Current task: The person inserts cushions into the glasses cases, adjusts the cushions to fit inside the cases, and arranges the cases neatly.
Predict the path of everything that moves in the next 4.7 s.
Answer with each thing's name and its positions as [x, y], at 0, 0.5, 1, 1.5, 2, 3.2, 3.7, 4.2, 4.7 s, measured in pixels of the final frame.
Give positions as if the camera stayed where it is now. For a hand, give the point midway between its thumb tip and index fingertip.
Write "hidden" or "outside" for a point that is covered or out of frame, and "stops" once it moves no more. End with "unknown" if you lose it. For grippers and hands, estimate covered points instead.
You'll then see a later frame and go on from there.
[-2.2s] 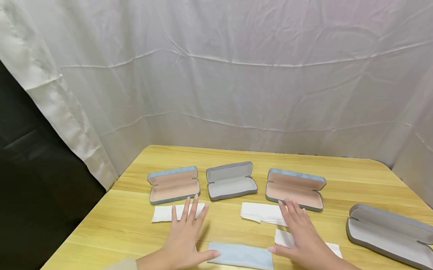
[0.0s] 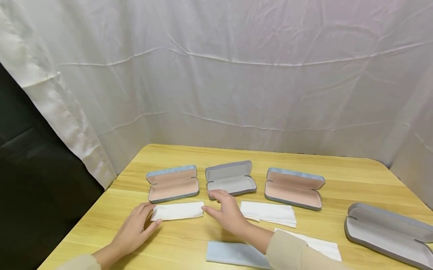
white folded cloth: [177, 211] [178, 211] [178, 211] [177, 212] [177, 213] [177, 194] [173, 187] stops
left hand: [161, 213] [159, 208] [157, 207] [157, 209] [156, 209] [154, 192] [151, 186] stops
right hand: [205, 199] [201, 202] [202, 208] [204, 206] [204, 207] [200, 189] [196, 181] [195, 180] [192, 182]

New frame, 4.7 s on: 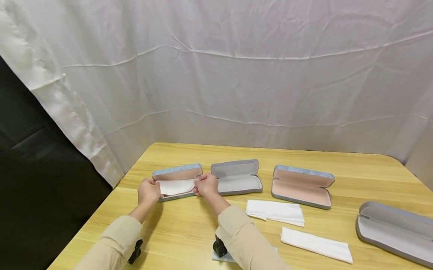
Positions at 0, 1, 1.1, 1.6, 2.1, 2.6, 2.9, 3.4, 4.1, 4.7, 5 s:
left hand: [158, 183] [160, 191] [159, 192] [160, 192] [160, 192] [157, 194] [153, 185] [162, 180] [168, 188] stops
right hand: [198, 180] [200, 187] [200, 187] [202, 187] [203, 187] [206, 189] [203, 181] [197, 175] [192, 181] stops

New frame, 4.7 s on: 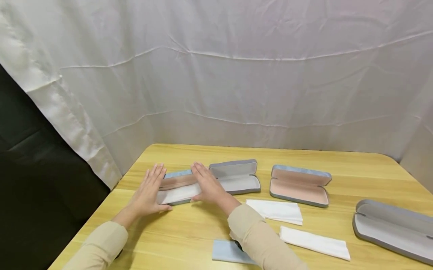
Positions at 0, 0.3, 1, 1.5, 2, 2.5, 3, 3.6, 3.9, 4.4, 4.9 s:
left hand: [170, 189] [171, 189] [171, 190] [171, 190] [171, 191] [169, 190] [162, 192] stops

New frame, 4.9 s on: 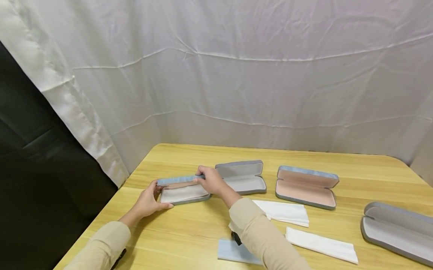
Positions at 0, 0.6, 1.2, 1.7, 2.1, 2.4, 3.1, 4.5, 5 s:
left hand: [168, 192] [169, 192] [168, 192] [169, 191] [168, 191] [169, 192] [171, 195] [216, 222] [227, 242]
right hand: [196, 179] [195, 179] [196, 176] [196, 181] [196, 189] [197, 189] [202, 190] [234, 234] [258, 245]

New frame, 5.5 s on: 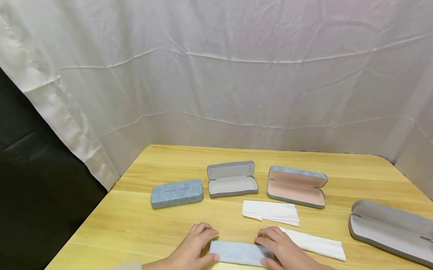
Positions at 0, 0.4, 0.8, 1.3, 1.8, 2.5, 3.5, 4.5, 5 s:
light blue folded cloth: [240, 253] [242, 254] [241, 253] [241, 239] [240, 219] [236, 193] [234, 183] [235, 188] [235, 188]
left hand: [222, 244] [222, 249] [220, 248] [219, 237] [219, 218] [215, 193] [212, 183] stops
right hand: [256, 249] [261, 251] [265, 254] [265, 237] [264, 215] [260, 188] [255, 179] [252, 172] [245, 162]

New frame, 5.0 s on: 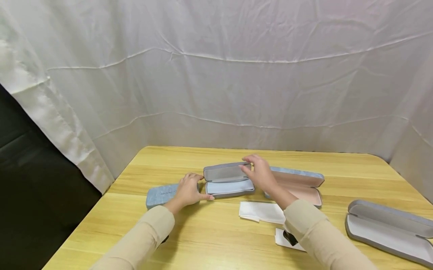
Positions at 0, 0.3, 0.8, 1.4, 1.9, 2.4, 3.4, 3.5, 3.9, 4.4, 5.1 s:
gray glasses case: [229, 180] [229, 180] [229, 181] [231, 184] [231, 184] [231, 186] [232, 186] [232, 186] [233, 186] stops
right hand: [241, 163] [239, 161] [241, 163] [242, 168] [241, 168] [242, 174] [243, 174] [243, 174] [243, 174] [242, 176] [241, 179]

